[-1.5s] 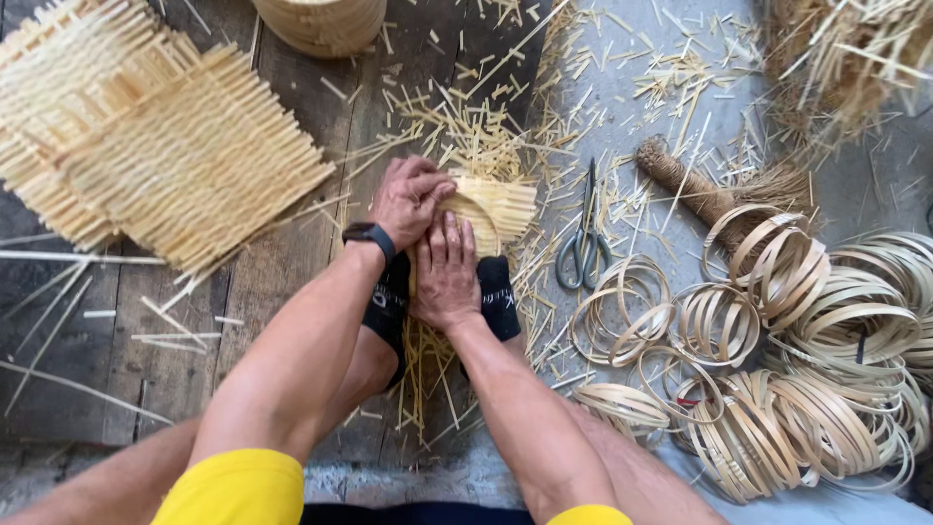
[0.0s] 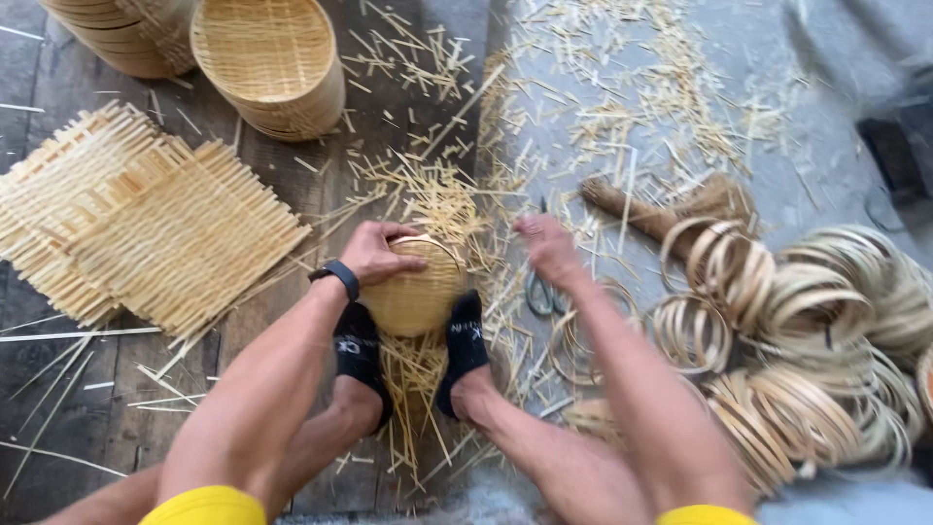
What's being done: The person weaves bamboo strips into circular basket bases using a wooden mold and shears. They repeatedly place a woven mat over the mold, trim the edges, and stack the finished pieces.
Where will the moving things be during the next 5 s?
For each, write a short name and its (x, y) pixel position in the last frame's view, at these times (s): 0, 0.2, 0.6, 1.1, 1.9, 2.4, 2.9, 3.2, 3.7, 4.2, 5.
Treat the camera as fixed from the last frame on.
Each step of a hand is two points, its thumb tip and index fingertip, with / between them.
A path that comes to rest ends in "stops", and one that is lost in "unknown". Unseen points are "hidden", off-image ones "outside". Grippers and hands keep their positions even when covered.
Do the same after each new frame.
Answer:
woven bamboo mat: (410, 287) (432, 270) (419, 278) (422, 276) (416, 279) (418, 279) (418, 296) (407, 294) (417, 297) (407, 298) (418, 298)
round wooden mold with block handle: hidden (420, 247) (411, 283) (420, 273) (419, 276) (421, 278) (425, 295) (416, 293) (424, 298) (416, 300) (422, 305)
metal shears: (544, 274) (544, 274) (544, 274) (551, 257) (504, 291) (496, 276) (485, 270) (493, 278) (484, 271) (487, 278) (486, 279)
left hand: (423, 262)/(414, 232) (416, 301)/(423, 277) (417, 329)/(387, 280) (437, 312)/(426, 244) (437, 307)/(402, 249) (437, 314)/(421, 253) (414, 326)/(444, 269) (438, 325)/(434, 270) (430, 333)/(446, 288) (421, 338)/(444, 288) (406, 344)/(442, 284)
right hand: (525, 214)/(514, 230) (593, 283)/(605, 297) (555, 316)/(557, 314) (538, 306)/(557, 292) (492, 328)/(519, 327) (513, 299)/(526, 296) (507, 296)/(517, 291) (501, 303)/(516, 293) (493, 295)/(511, 292) (506, 294)/(505, 290) (492, 292)/(510, 288)

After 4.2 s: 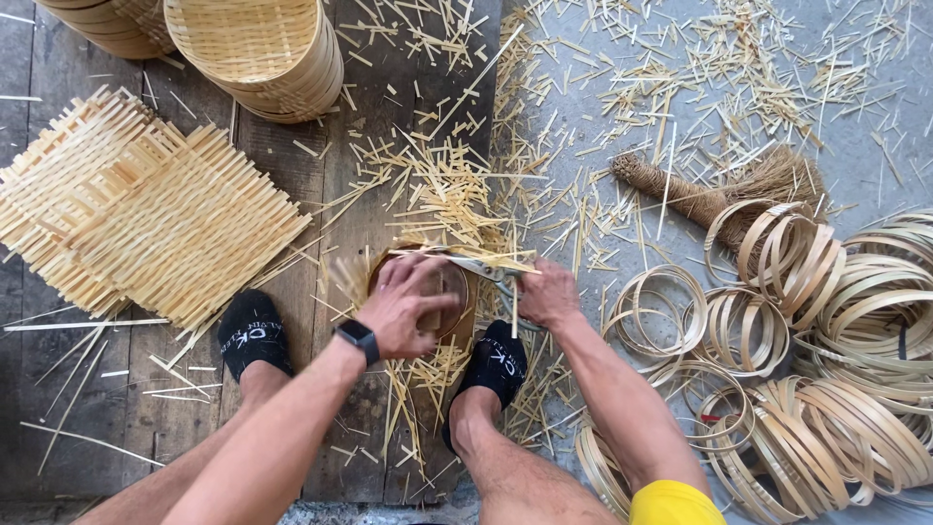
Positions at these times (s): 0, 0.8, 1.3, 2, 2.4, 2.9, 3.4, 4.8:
woven bamboo mat: (418, 292) (431, 291) (424, 293) (426, 293) (424, 293) (428, 294) (436, 298) (442, 295)
thin bamboo hoop: (420, 292) (431, 294) (424, 293) (426, 293) (424, 293) (428, 294) (436, 298) (442, 295)
metal shears: (501, 274) (500, 275) (502, 275) (492, 267) (507, 266) (533, 256) (514, 284) (564, 244)
left hand: (432, 334)/(457, 282) (418, 337)/(456, 277) (448, 326)/(438, 263) (439, 337)/(451, 275) (437, 341)/(454, 289) (449, 338)/(445, 277) (465, 333)/(445, 276) (407, 267)/(393, 258)
right hand: (527, 281)/(526, 277) (512, 279)/(532, 275) (522, 277)/(536, 277) (507, 290)/(530, 267) (525, 286)/(545, 272) (536, 283)/(560, 278) (543, 293)/(548, 291) (479, 305)/(479, 298)

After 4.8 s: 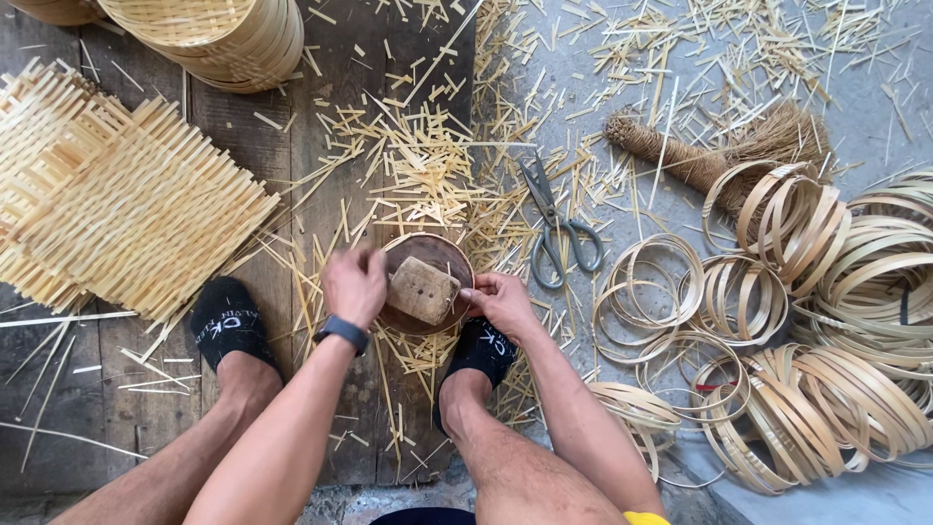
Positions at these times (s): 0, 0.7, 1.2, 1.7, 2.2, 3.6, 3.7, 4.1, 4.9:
woven bamboo mat: (424, 283) (417, 283) (401, 282) (417, 257) (424, 260) outside outside outside outside
thin bamboo hoop: (424, 283) (417, 283) (401, 282) (417, 257) (424, 260) outside outside outside outside
round wooden mold with block handle: (424, 286) (416, 281) (412, 284) (430, 271) (434, 271) (452, 308) (454, 308) (456, 304) (421, 268)
left hand: (386, 255)/(372, 246) (384, 304)/(390, 299) (375, 295)/(370, 272) (390, 253)/(398, 235) (406, 243)/(414, 234) (198, 30)/(225, 16) (185, 13)/outside (191, 24)/(223, 9) (371, 256)/(370, 242)
right hand: (464, 293)/(464, 285) (456, 303)/(451, 303) (455, 292)/(472, 266) (420, 292)/(457, 256) (427, 286)/(453, 265) (465, 325)/(470, 286) (467, 325)/(473, 286) (466, 319)/(472, 284) (477, 256)/(447, 245)

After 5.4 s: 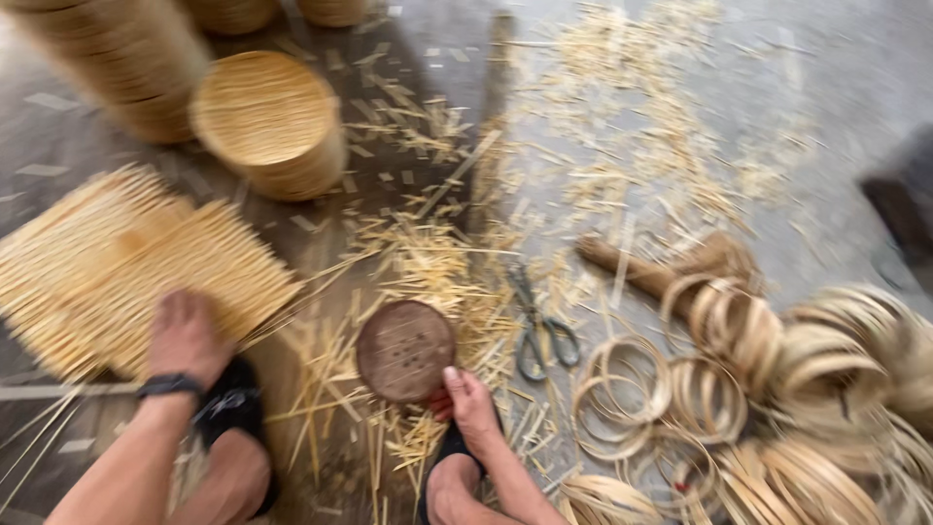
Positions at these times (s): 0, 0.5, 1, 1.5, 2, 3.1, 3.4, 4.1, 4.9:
woven bamboo mat: (182, 289) (226, 233) (397, 345) (380, 348) (375, 354) (381, 355) (382, 363) (382, 342) (386, 334)
left hand: (231, 339)/(203, 297) (227, 306)/(220, 276) (385, 420)/(405, 392) (329, 341)/(327, 330) (375, 323)/(378, 271) (389, 334)/(377, 284) (390, 343)/(377, 290) (336, 342)/(324, 338) (371, 397)/(399, 345)
right hand: (450, 370)/(438, 385) (460, 371)/(449, 379) (445, 359)/(450, 345) (437, 374)/(442, 378) (434, 294)/(447, 260) (452, 312)/(453, 314) (452, 313)/(457, 313) (436, 346)/(445, 329) (439, 340)/(449, 324)

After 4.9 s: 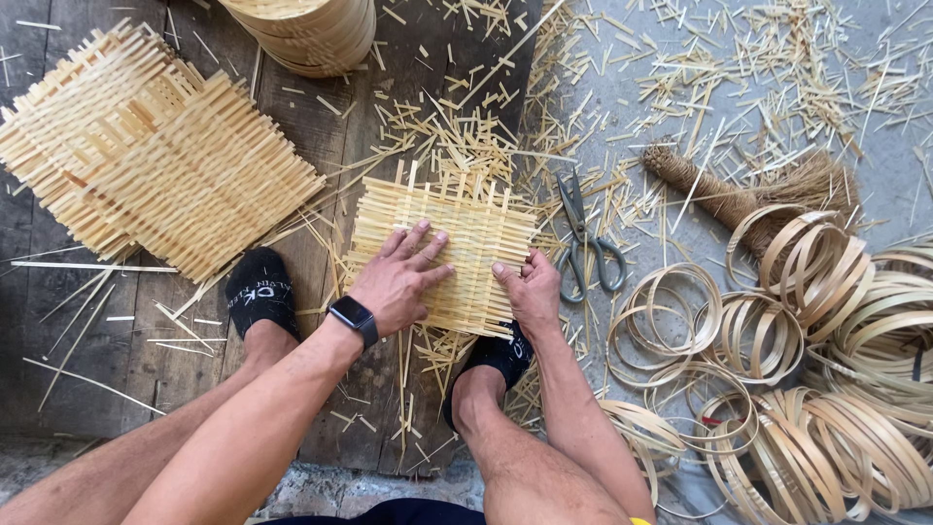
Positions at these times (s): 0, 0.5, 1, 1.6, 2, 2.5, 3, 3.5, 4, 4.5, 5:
thin bamboo hoop: (671, 311) (671, 311) (706, 308) (615, 380) outside (463, 429) (421, 387) (425, 285) (442, 265) stops
left hand: (420, 319)/(452, 267) (424, 311)/(457, 266) (434, 318)/(466, 266) (571, 307)/(580, 279) (488, 258)/(475, 363) (422, 236)/(463, 266) (395, 222)/(380, 252) (367, 214)/(366, 219) (392, 243)/(389, 235) stops
right hand: (496, 266)/(507, 248) (500, 266)/(510, 245) (647, 299)/(675, 296) (644, 343)/(640, 319) (496, 382)/(493, 367) (549, 266)/(537, 246) (550, 256)/(540, 303) (503, 266)/(512, 254) (500, 257)/(504, 249) stops

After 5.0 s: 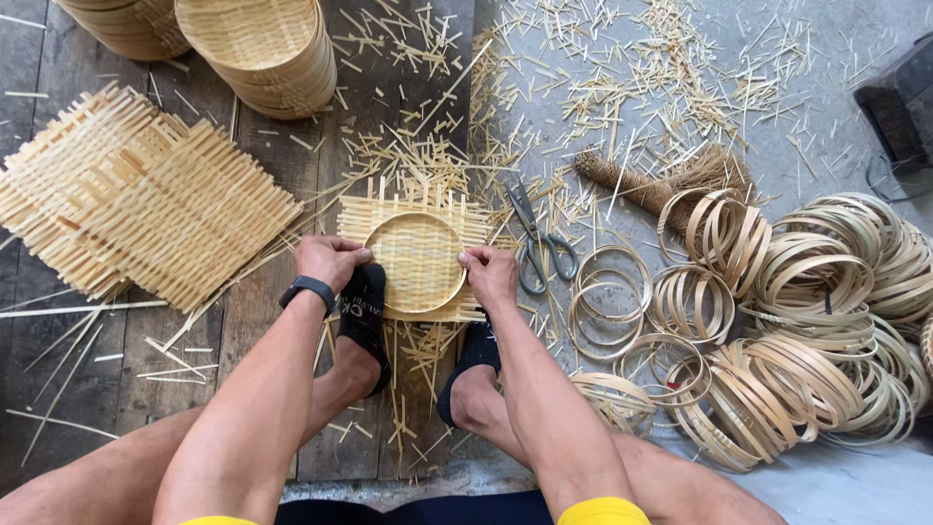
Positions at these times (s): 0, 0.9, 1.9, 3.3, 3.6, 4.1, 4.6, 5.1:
round wooden mold with block handle: hidden hidden hidden (408, 235) (411, 255) (424, 261) (423, 265) (415, 262)
metal shears: (536, 238) (536, 238) (536, 238) (525, 299) (490, 295) (489, 271) (479, 263) (473, 260)
woven bamboo mat: (413, 257) (408, 226) (409, 243) (411, 222) (413, 239) (423, 242) (421, 249) (414, 244)
thin bamboo hoop: (414, 262) (419, 248) (410, 260) (405, 238) (410, 255) (420, 258) (418, 264) (411, 261)
left hand: (367, 254)/(358, 248) (408, 206)/(411, 198) (413, 201)/(412, 204) (434, 262)/(387, 196) (449, 273)/(382, 229) (450, 290)/(405, 229) (436, 304)/(424, 227) (438, 288)/(416, 226)
right hand: (461, 255)/(465, 251) (387, 307)/(390, 219) (431, 200)/(435, 230) (516, 312)/(527, 312) (483, 313)/(508, 300) (495, 282)/(516, 276) (500, 274)/(514, 269) (494, 272)/(508, 259)

